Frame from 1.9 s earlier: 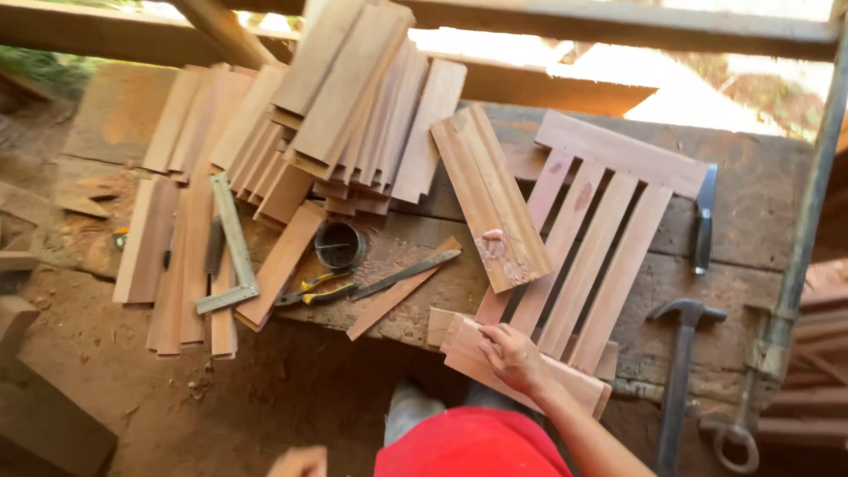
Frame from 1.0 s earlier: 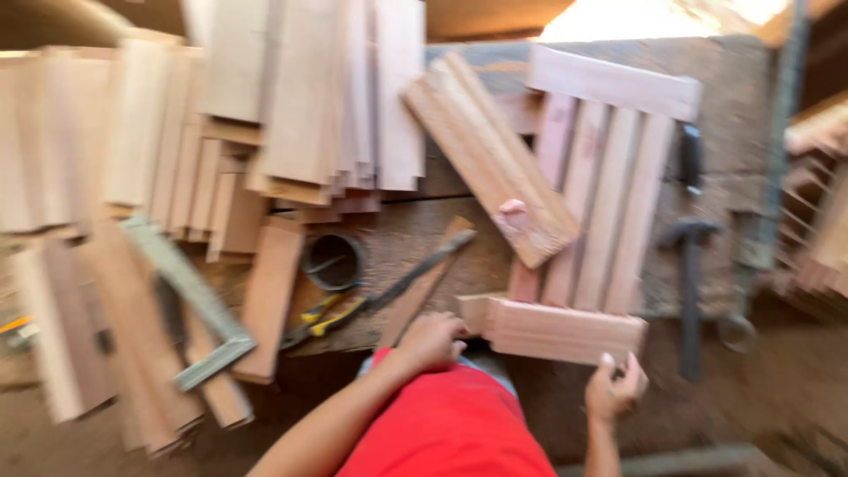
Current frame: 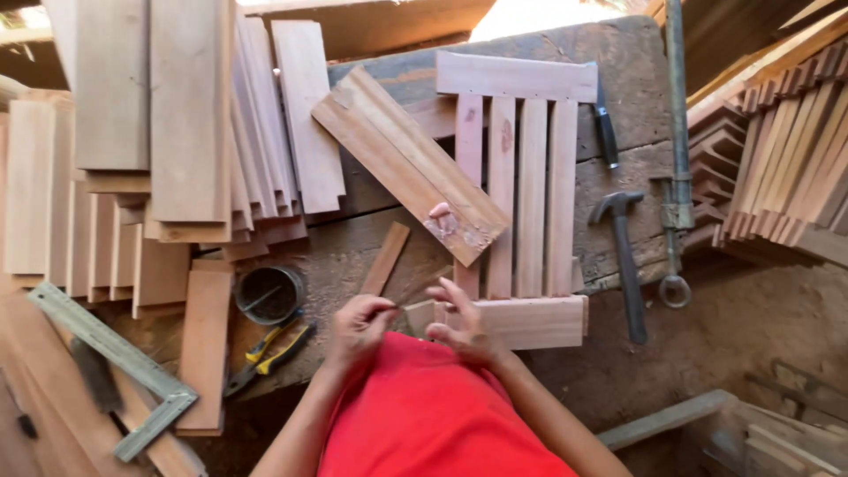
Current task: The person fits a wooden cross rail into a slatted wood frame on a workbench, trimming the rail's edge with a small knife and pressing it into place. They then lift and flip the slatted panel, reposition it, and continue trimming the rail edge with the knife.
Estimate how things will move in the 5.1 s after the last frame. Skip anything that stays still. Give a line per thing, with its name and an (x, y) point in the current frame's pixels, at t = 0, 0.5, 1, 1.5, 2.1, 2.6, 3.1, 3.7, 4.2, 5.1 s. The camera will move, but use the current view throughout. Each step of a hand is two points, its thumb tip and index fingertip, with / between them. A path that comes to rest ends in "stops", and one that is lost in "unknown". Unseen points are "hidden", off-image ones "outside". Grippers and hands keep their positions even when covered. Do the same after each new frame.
slatted wooden frame: (515, 199) (506, 192) (515, 190) (512, 194) (510, 202) (493, 193) stops
thin metal blade knife: (417, 290) (528, 286) (608, 284) hidden hidden (482, 245) (491, 258) (495, 257) (494, 261) (472, 267)
wooden board with pink putty: (411, 166) (411, 166) (411, 166) (411, 166) (411, 166) (394, 155) (391, 179) stops
left hand: (396, 313)/(395, 310) (439, 337)/(432, 302) (429, 342)/(419, 295) (408, 323)/(414, 287) (376, 309)/(373, 277) (379, 178)/(362, 178) (381, 192)/(373, 191) (396, 195)/(379, 199) (392, 196)/(377, 198) (392, 199)/(380, 205)
right hand: (427, 331)/(440, 280) (580, 293)/(581, 281) (594, 286)/(593, 289) (584, 294)/(580, 299) (579, 285)/(580, 259) (452, 240)/(433, 225) (465, 249)/(450, 236) (449, 245)/(434, 236) (455, 246)/(442, 233) (465, 267)/(461, 248)

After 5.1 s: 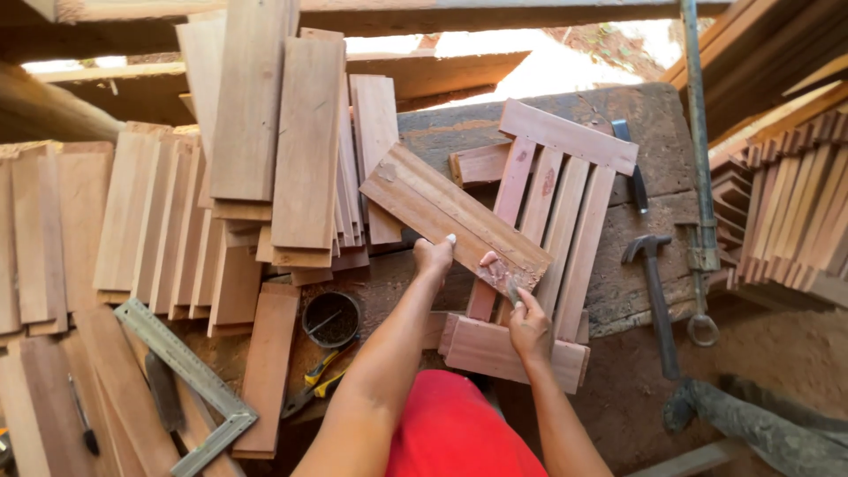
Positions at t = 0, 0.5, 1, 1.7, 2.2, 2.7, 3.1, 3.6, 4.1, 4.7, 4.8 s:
thin metal blade knife: (522, 307) (509, 314) (517, 307) (630, 383) (637, 391) (638, 386) (659, 372) (659, 370) (655, 373) stops
left hand: (453, 239)/(438, 244) (455, 239)/(440, 244) (454, 241)/(434, 246) (464, 334)/(438, 302) (461, 364)/(434, 311) (467, 365)/(430, 311) stops
right hand: (521, 307)/(517, 289) (509, 310)/(505, 291) (515, 307)/(511, 286) (607, 371)/(600, 356) (598, 365)/(588, 354) (596, 365)/(588, 357) (606, 355)/(594, 357) (607, 353)/(595, 353) (608, 357)/(598, 351) (606, 354)/(593, 351) (602, 356)/(588, 354)

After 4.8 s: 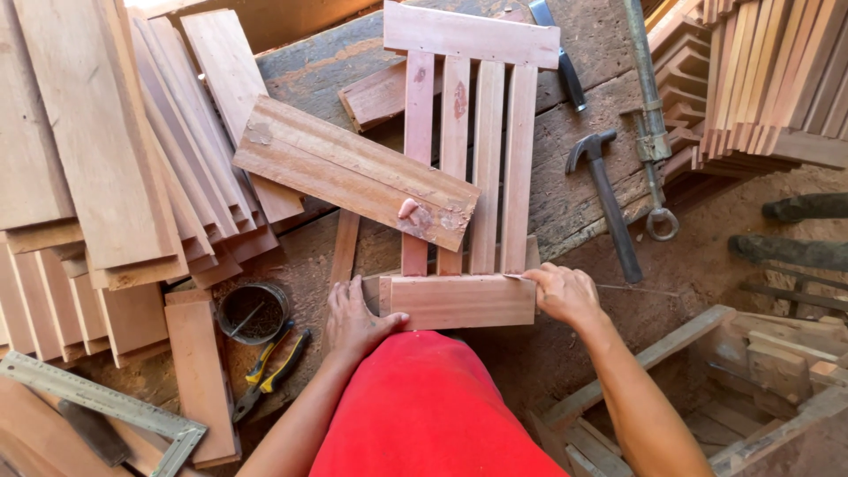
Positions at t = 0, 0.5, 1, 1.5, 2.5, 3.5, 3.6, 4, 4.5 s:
right hand: (540, 280)/(528, 280) (535, 281)/(531, 269) (545, 275)/(544, 270) (548, 286)/(538, 277) (534, 278)/(526, 276) (541, 279)/(537, 277) (543, 276)/(538, 275) (535, 271)/(528, 267) (531, 276)/(529, 269)

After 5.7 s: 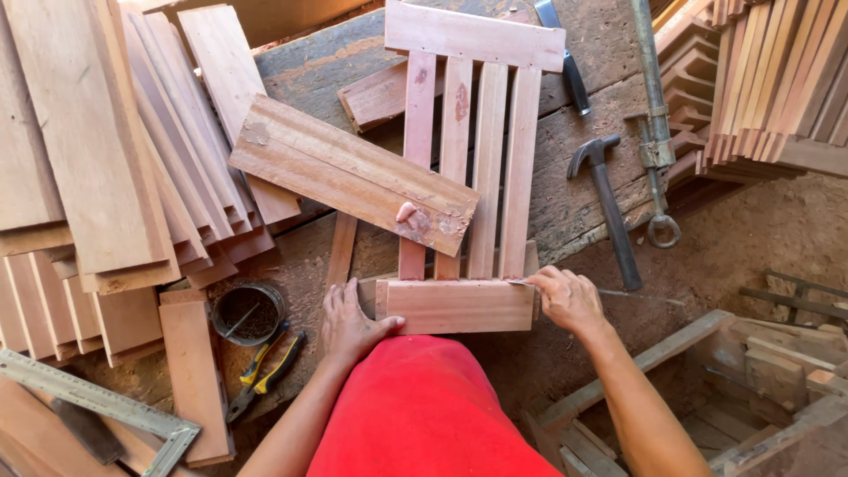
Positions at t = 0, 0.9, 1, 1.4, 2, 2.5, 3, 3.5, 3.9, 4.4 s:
thin metal blade knife: (595, 290) (598, 293) (597, 292) (581, 294) (521, 281) (520, 286) (528, 285) (534, 271) (531, 275) (546, 273)
right hand: (539, 286)/(532, 284) (543, 286)/(538, 284) (545, 284)/(539, 281) (533, 290)/(523, 283) (470, 283)/(464, 274) (470, 286)/(463, 280) (480, 281)/(474, 275) (482, 275)/(475, 276) (482, 276)/(474, 271) (495, 265)/(486, 258)

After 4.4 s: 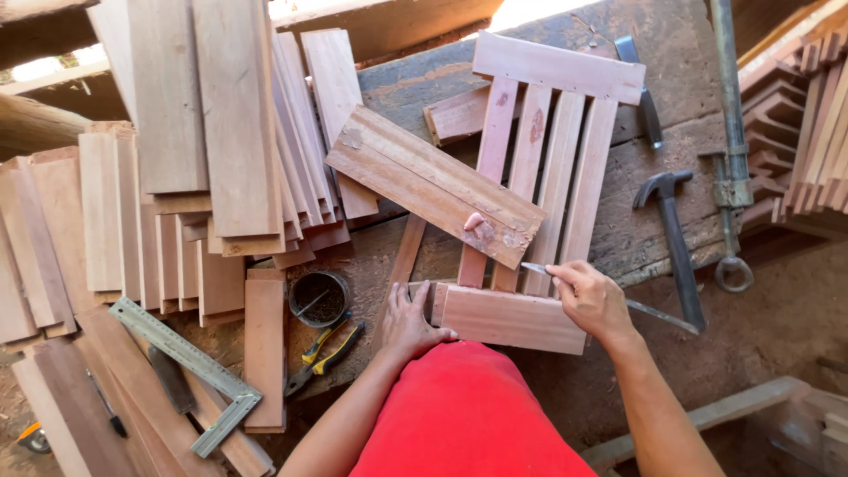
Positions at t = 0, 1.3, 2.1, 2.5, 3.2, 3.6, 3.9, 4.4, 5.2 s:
thin metal blade knife: (611, 297) (543, 260) (580, 306) (593, 293) (608, 303) (586, 315) (608, 311) (602, 311) (583, 296)
right hand: (558, 283)/(549, 275) (502, 248)/(490, 244) (529, 303)/(524, 294) (531, 297)/(530, 294) (549, 298)/(546, 293) (536, 304)/(532, 299) (541, 301)/(539, 302) (541, 300)/(537, 298) (525, 291)/(521, 292)

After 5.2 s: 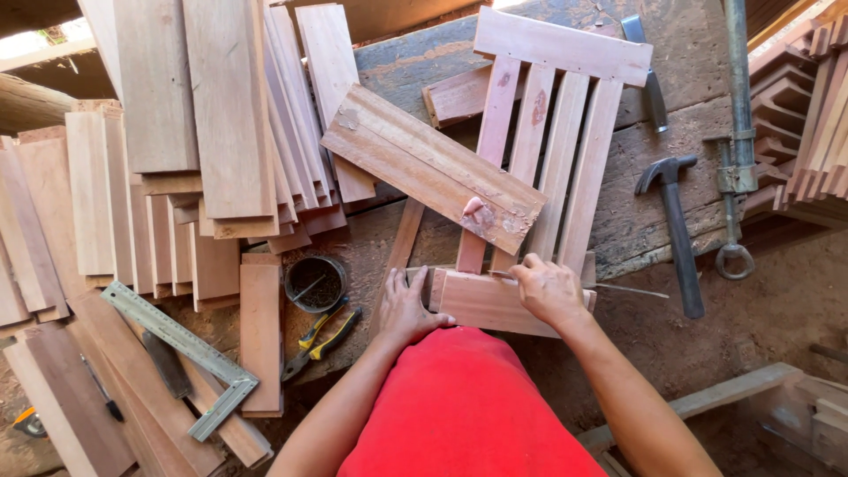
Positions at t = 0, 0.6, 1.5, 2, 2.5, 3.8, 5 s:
thin metal blade knife: (580, 284) (532, 228) (586, 291) (600, 282) (575, 288) (577, 306) (582, 313)
right hand: (522, 277)/(518, 279) (495, 261)/(497, 260) (526, 285)/(523, 278) (539, 281)/(537, 277) (521, 283)/(518, 274) (525, 293)/(512, 287) (531, 294)/(522, 288)

